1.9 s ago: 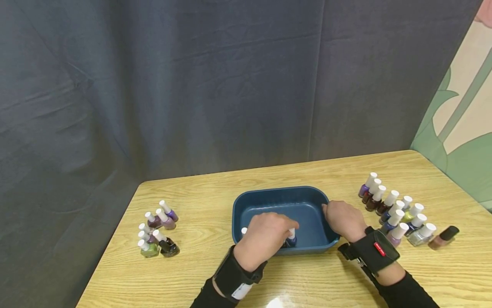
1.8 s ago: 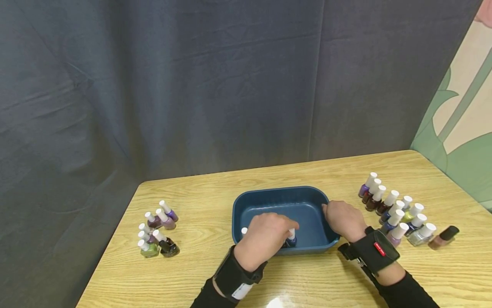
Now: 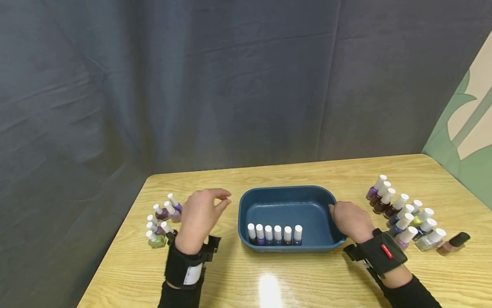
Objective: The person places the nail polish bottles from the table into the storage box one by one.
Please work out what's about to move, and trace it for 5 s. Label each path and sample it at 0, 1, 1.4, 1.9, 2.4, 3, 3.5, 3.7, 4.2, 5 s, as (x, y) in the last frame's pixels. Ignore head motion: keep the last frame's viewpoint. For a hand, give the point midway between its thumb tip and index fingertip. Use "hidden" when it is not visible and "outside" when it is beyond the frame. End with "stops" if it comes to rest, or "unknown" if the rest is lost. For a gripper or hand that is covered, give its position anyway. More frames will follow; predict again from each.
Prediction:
dark red nail polish bottle: (168, 230) (173, 234) (173, 228) (188, 208) (247, 201) (309, 216) (308, 231) (307, 235) stops
left hand: (236, 199) (170, 229) (167, 226) (186, 203) (245, 196) (310, 213) (316, 227) (315, 229) (313, 234) (305, 221)

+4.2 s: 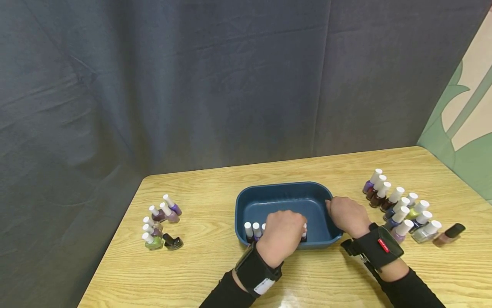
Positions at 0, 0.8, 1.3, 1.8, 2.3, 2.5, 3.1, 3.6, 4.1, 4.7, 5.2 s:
pale lilac nail polish bottle: (170, 214) (170, 214) (170, 214) (170, 214) (169, 215) (170, 215) (189, 199) (238, 199) (271, 208) (253, 213) (246, 219)
left hand: (310, 231) (302, 219) (240, 203) (167, 192) (170, 210) (169, 209) (188, 191) (239, 191) (278, 205) (261, 207) (254, 214)

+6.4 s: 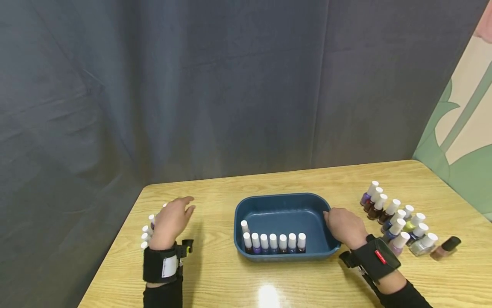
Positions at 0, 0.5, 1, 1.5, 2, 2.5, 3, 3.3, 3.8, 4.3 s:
purple nail polish bottle: (173, 216) (172, 217) (173, 217) (174, 218) (178, 222) (179, 226) (197, 206) (222, 206) (246, 207) (254, 223)
left hand: (200, 205) (172, 206) (175, 207) (178, 211) (180, 213) (179, 219) (197, 198) (223, 194) (252, 196) (264, 216)

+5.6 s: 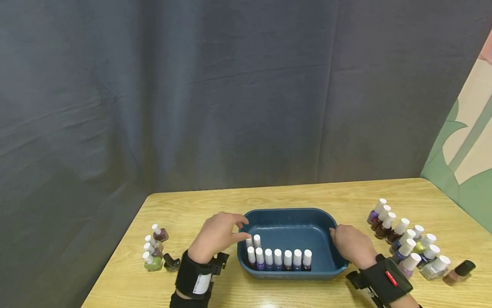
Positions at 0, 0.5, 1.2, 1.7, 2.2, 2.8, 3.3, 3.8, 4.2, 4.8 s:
black nail polish bottle with black cap: (171, 263) (171, 263) (175, 265) (189, 238) (242, 213) (267, 239) (269, 244) stops
left hand: (253, 231) (180, 246) (178, 261) (191, 237) (241, 213) (272, 233) (278, 241) (277, 246) (278, 245) (240, 231)

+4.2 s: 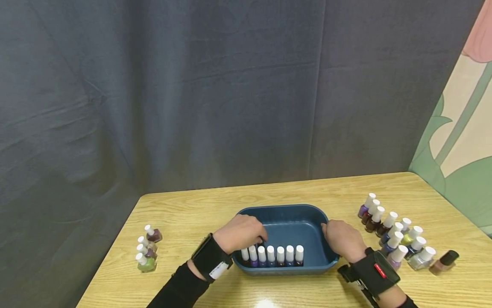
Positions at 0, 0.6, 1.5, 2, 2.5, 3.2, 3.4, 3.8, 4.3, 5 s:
green nail polish bottle: (146, 264) (146, 264) (146, 264) (147, 263) (167, 250) (197, 230) (215, 214) (240, 216) (247, 225) (245, 230)
left hand: (271, 242) (233, 229) (146, 262) (147, 258) unknown

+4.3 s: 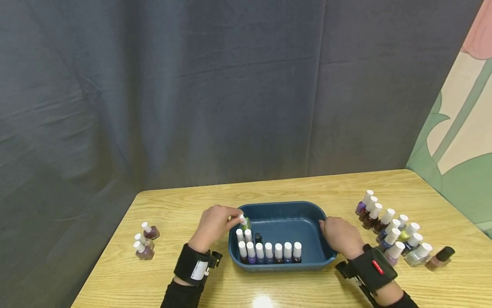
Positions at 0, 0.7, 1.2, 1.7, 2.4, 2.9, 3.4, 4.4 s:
mauve glitter nail polish bottle: (144, 252) (144, 252) (144, 252) (144, 252) (144, 253) (145, 253) (168, 230) (253, 220)
left hand: (249, 220) (249, 226) (245, 223) (168, 219) (144, 251) (143, 250) (167, 227) (258, 215)

